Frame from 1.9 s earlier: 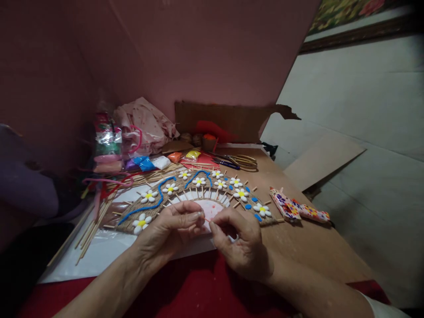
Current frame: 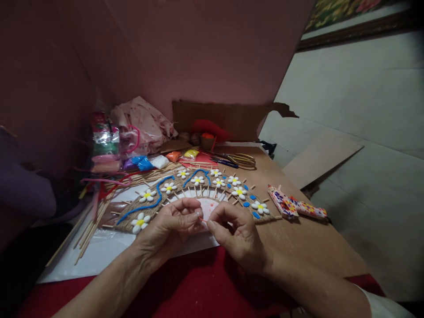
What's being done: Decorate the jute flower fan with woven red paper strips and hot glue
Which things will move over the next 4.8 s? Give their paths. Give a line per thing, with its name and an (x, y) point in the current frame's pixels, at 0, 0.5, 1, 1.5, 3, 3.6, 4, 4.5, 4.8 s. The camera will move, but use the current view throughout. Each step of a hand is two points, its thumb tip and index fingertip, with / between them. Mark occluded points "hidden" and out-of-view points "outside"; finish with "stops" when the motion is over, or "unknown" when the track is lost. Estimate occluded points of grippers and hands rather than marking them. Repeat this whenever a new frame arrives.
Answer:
left hand: (202, 217)/(199, 205) (202, 217)/(200, 206) (203, 220)/(199, 207) (204, 222)/(200, 207) (197, 207)/(202, 203) (209, 220)/(210, 224) (206, 220)/(209, 223) (206, 219)/(212, 221) (204, 215)/(213, 214)
right hand: (211, 221)/(215, 232) (211, 221)/(215, 231) (206, 222)/(211, 230) (206, 226)/(206, 224) (205, 220)/(205, 228) (214, 206)/(216, 212) (220, 192)/(220, 198) (223, 187)/(220, 196) (229, 183)/(227, 192)

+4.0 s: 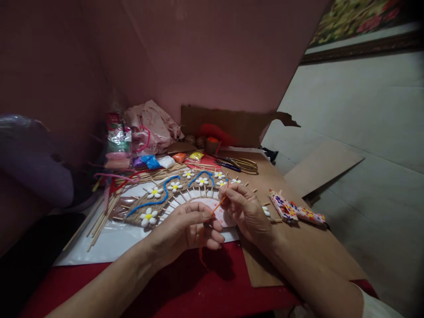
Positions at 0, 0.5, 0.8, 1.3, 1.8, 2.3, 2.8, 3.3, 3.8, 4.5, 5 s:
orange beaded tassel cord: (213, 215) (210, 222) (213, 215) (224, 208) (230, 214) (232, 217) (219, 226) (215, 216) (214, 209) (213, 227) (212, 226)
left hand: (213, 215)/(215, 218) (212, 214)/(218, 216) (210, 211)/(218, 211) (214, 226)/(215, 216) (217, 247)/(217, 236) (198, 206)/(197, 210) (217, 211)/(226, 210) (220, 217)/(217, 232) (213, 213)/(210, 228) (211, 211)/(212, 223) (212, 211)/(210, 228)
right hand: (226, 190)/(225, 197) (229, 187)/(225, 194) (235, 183)/(232, 191) (249, 174)/(247, 177) (256, 171)/(253, 174) (246, 183)/(244, 194) (227, 203)/(226, 212) (225, 196)/(220, 206) (226, 189)/(225, 197) (212, 214)/(209, 218) (213, 213)/(209, 215)

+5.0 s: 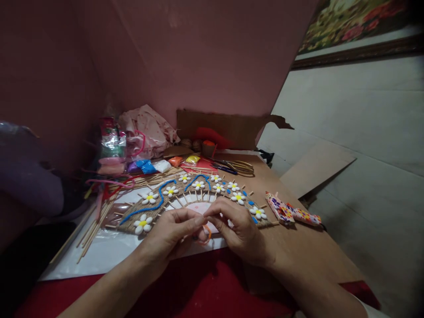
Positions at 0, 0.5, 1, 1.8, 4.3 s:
orange beaded tassel cord: (208, 232) (208, 232) (176, 232) (169, 220) (175, 232)
gold-handled scissors: (237, 168) (237, 168) (237, 168) (233, 159) (233, 254)
left hand: (208, 216)/(206, 234) (209, 220)/(205, 236) (195, 206)/(192, 212) (184, 199)/(184, 204) (189, 201)/(189, 208)
right hand: (209, 218)/(205, 220) (211, 217)/(206, 220) (241, 166)/(237, 165) (239, 164)/(237, 157) (239, 266)/(238, 260)

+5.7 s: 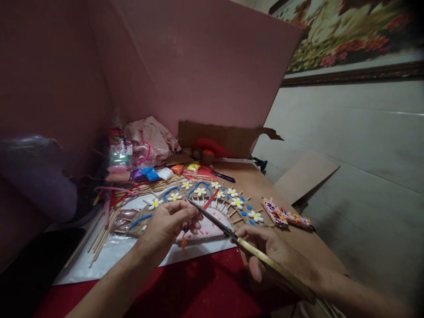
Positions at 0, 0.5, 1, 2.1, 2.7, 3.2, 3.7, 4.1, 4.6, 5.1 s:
orange beaded tassel cord: (184, 232) (183, 230) (184, 229) (188, 235) (189, 229) (191, 231) (189, 230) (201, 226) (198, 231) (209, 232)
gold-handled scissors: (241, 242) (238, 240) (239, 241) (229, 175) (230, 176) stops
red paper strip: (211, 199) (211, 199) (211, 199) hidden hidden (208, 187) (203, 173) hidden hidden hidden
left hand: (200, 209)/(199, 216) (198, 208)/(197, 215) (197, 211)/(196, 218) (204, 212)/(204, 221) (197, 206)/(198, 206) (199, 206)/(201, 207) (198, 208)/(196, 212) (195, 205)/(193, 206) (201, 211)/(198, 213) (196, 199)/(200, 206)
right hand: (242, 267)/(239, 245) (237, 263)/(238, 248) (240, 265)/(238, 248) (226, 176)/(225, 172) (214, 174)/(211, 179) (210, 185)/(209, 188) (207, 171)/(206, 177) (196, 210)/(191, 204) (201, 212)/(201, 224) (201, 219)/(204, 222)

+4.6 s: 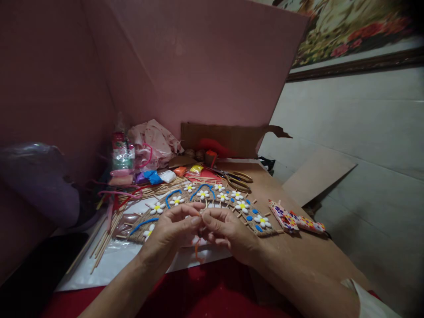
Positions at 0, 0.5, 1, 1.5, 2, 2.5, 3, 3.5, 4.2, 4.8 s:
jute flower fan: (203, 206) (203, 206) (203, 206) (203, 206) (203, 206) (204, 210) (196, 198) (205, 181) (209, 185) (206, 189)
orange beaded tassel cord: (198, 238) (210, 240) (213, 241) (220, 227) (235, 228) (230, 231) (231, 266) (231, 230) (223, 219) (223, 223)
left hand: (201, 217)/(198, 219) (195, 204)/(201, 211) (199, 220)/(200, 232) (192, 211)/(195, 212) (198, 250)/(204, 217) (201, 244)/(206, 223) (198, 232)/(197, 212) (207, 202)/(198, 190) (213, 206)/(207, 195) (208, 212)/(208, 206)
right hand: (201, 218)/(202, 230) (202, 226)/(205, 228) (203, 229)/(206, 234) (218, 216)/(221, 218) (231, 211)/(232, 215) (225, 221)/(225, 223) (235, 265)/(233, 261) (230, 222)/(233, 227) (223, 211)/(224, 214) (222, 212)/(224, 214)

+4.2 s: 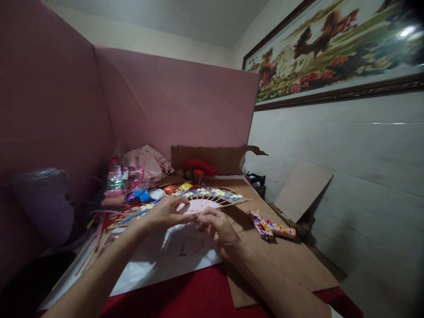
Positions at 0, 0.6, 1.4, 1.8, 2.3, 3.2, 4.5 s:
left hand: (194, 216)/(191, 208) (191, 223)/(192, 218) (186, 211)/(192, 210) (185, 212)/(192, 211) (190, 210)/(192, 212) (193, 212)/(196, 213) (188, 213)/(189, 208)
right hand: (200, 218)/(202, 221) (199, 219)/(202, 221) (197, 223)/(198, 227) (195, 225)/(197, 230) (194, 219)/(195, 224) (197, 211)/(196, 216) (196, 211)/(197, 215)

